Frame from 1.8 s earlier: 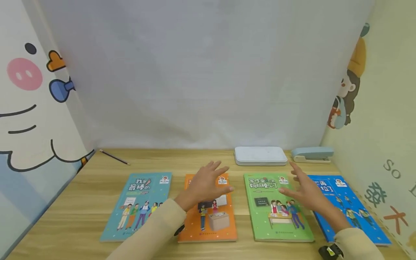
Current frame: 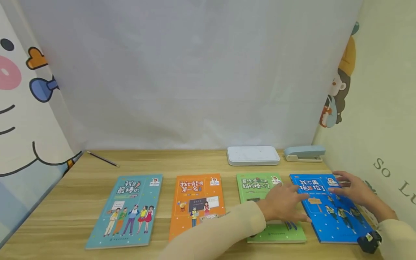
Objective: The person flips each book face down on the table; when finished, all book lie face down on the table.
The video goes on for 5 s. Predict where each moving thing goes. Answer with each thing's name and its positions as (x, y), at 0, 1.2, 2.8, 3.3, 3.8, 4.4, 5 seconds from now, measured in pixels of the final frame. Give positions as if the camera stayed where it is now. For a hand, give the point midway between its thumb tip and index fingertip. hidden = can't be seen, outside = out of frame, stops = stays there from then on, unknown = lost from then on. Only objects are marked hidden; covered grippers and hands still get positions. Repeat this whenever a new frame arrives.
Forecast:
dark blue book: (328, 207) (328, 207) (328, 207) (330, 207) (332, 206) (334, 205) (336, 204)
left hand: (303, 203) (321, 222) (320, 226) stops
right hand: (322, 177) (315, 174) (309, 173) (310, 171) (320, 172) (322, 170) (322, 165)

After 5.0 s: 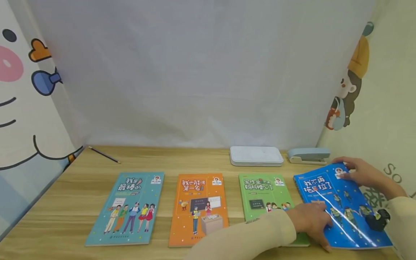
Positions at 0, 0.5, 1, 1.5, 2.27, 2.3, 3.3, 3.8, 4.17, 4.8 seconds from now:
dark blue book: (340, 207) (343, 201) (347, 197) (350, 191) (344, 185) (344, 185) (342, 175) (348, 170) (352, 172) (344, 180)
left hand: (322, 231) (324, 226) (332, 220) (338, 217) (350, 214) (351, 214) (341, 198) (332, 187) (326, 183) (323, 179)
right hand: (325, 167) (331, 160) (340, 152) (348, 147) (352, 144) (352, 144) (362, 144) (359, 143) (357, 143) (357, 138)

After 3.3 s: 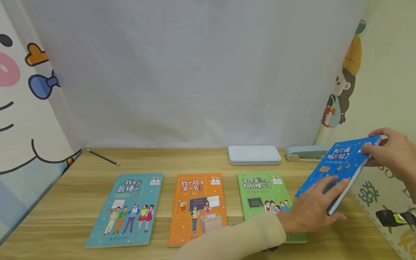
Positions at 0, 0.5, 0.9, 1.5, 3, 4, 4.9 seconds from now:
dark blue book: (338, 171) (344, 167) (348, 169) (340, 177) (340, 173) (339, 178) (333, 185)
left hand: (338, 194) (328, 184) (323, 180) (320, 176) (316, 169) (311, 172) (316, 174)
right hand: (358, 140) (355, 140) (352, 139) (353, 135) (345, 155) (348, 166) (343, 168)

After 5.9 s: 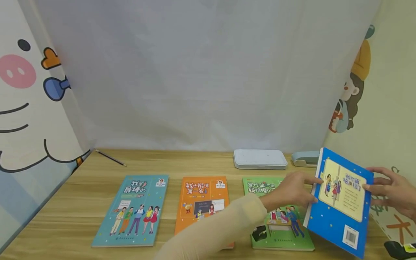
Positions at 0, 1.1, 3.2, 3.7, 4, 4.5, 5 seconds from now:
dark blue book: (340, 201) (343, 198) (336, 211) stops

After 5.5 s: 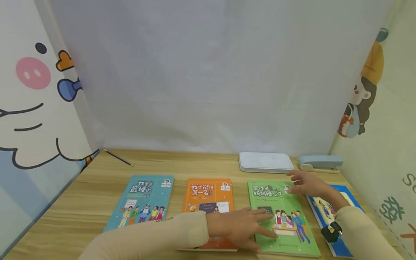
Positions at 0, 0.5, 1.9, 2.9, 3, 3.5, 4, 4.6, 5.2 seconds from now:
green book: (282, 217) (282, 217) (282, 217) (283, 215) (283, 215) (284, 214) (285, 211) (285, 199) (279, 186)
right hand: (280, 179) (275, 181) (274, 180) (280, 178) (280, 178) (280, 177) (282, 170) (286, 157) (290, 147)

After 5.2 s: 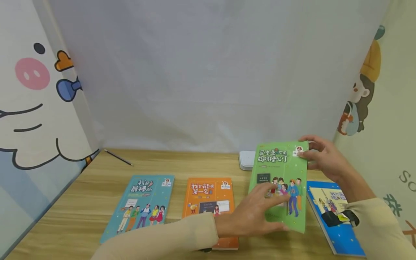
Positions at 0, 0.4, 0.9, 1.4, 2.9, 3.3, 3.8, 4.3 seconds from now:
green book: (279, 185) (276, 180) (275, 178) (276, 177) (284, 173) (282, 179) (280, 179) (278, 179)
left hand: (282, 206) (293, 211) (294, 209) (292, 205) (271, 185) (271, 182) (264, 176) (262, 172)
right hand: (290, 146) (291, 144) (292, 145) (291, 144) (289, 144) (288, 143) (288, 139) (296, 139)

